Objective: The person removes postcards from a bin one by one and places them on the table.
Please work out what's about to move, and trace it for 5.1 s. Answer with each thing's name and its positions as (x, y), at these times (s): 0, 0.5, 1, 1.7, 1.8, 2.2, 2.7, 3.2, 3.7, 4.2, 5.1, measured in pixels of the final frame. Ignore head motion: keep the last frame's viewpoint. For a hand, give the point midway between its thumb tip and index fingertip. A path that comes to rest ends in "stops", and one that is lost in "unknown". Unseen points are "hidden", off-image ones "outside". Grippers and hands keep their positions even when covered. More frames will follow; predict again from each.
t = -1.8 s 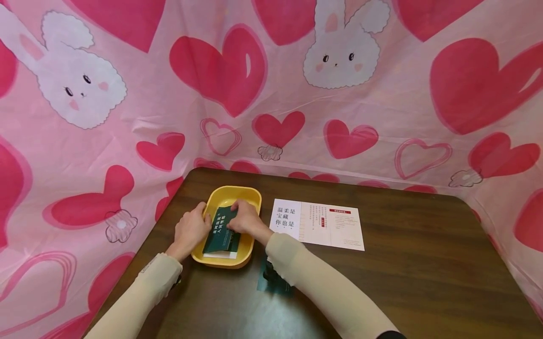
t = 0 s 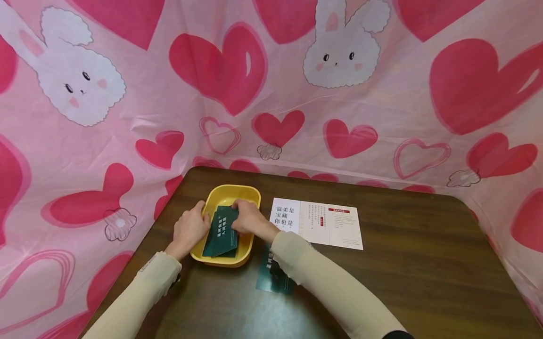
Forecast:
dark green postcard with white text: (222, 231) (223, 230) (227, 230) (237, 231) (241, 231) (255, 235) (272, 245) (286, 252) (296, 261) (307, 269) (315, 273)
right hand: (230, 219) (230, 217) (235, 216) (250, 220) (253, 222) (269, 229) (285, 238) (301, 248) (312, 259) (323, 267) (331, 272)

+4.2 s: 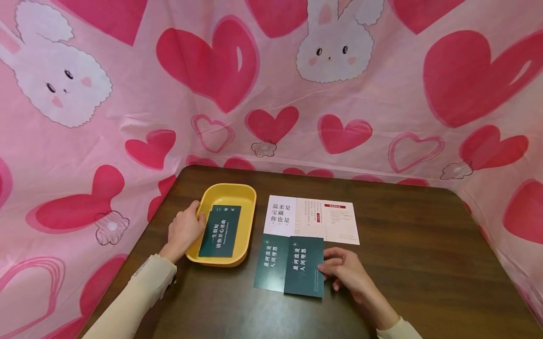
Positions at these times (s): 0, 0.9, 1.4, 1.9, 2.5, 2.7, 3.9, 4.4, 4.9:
dark green postcard with white text: (305, 266) (312, 270) (314, 271) (314, 273) (313, 273) (314, 272) (312, 271) stops
right hand: (320, 264) (328, 268) (329, 269) (329, 271) (332, 274) (332, 274) (319, 287) stops

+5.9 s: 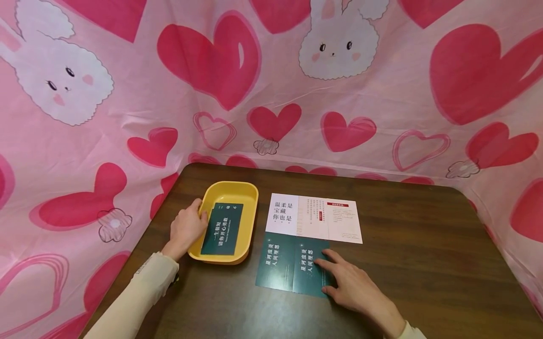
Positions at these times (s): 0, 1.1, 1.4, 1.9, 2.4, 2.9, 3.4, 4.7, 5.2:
right hand: (319, 280) (319, 280) (319, 280) (319, 280) (317, 278) (305, 266) (276, 243) (221, 221) (219, 218)

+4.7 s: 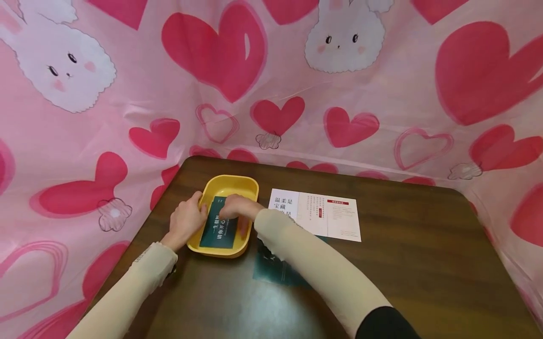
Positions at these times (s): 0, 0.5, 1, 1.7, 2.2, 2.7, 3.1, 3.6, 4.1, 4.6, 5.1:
dark green postcard with white text: (221, 222) (219, 222) (218, 221) (218, 222) (216, 221) (218, 217) (218, 216) (223, 214) (229, 211) (246, 208) (266, 213)
right hand: (221, 215) (219, 213) (222, 201) (228, 197) (229, 204) (226, 209) (227, 209) (232, 207) (243, 201) (259, 199) (282, 204)

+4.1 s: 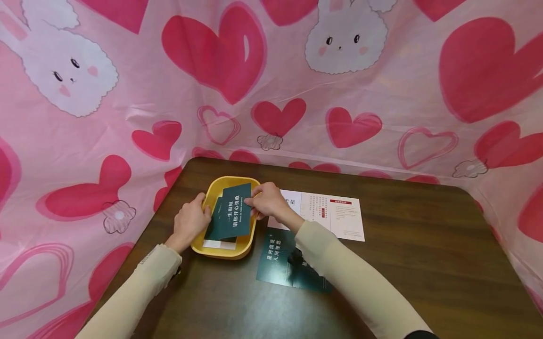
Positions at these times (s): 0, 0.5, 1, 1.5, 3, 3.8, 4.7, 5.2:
dark green postcard with white text: (232, 212) (248, 209) (268, 214) (292, 226) (338, 259) (347, 268) (352, 273) (353, 273)
right hand: (245, 202) (261, 199) (284, 205) (307, 218) (354, 252) (362, 262) (367, 267) (368, 268)

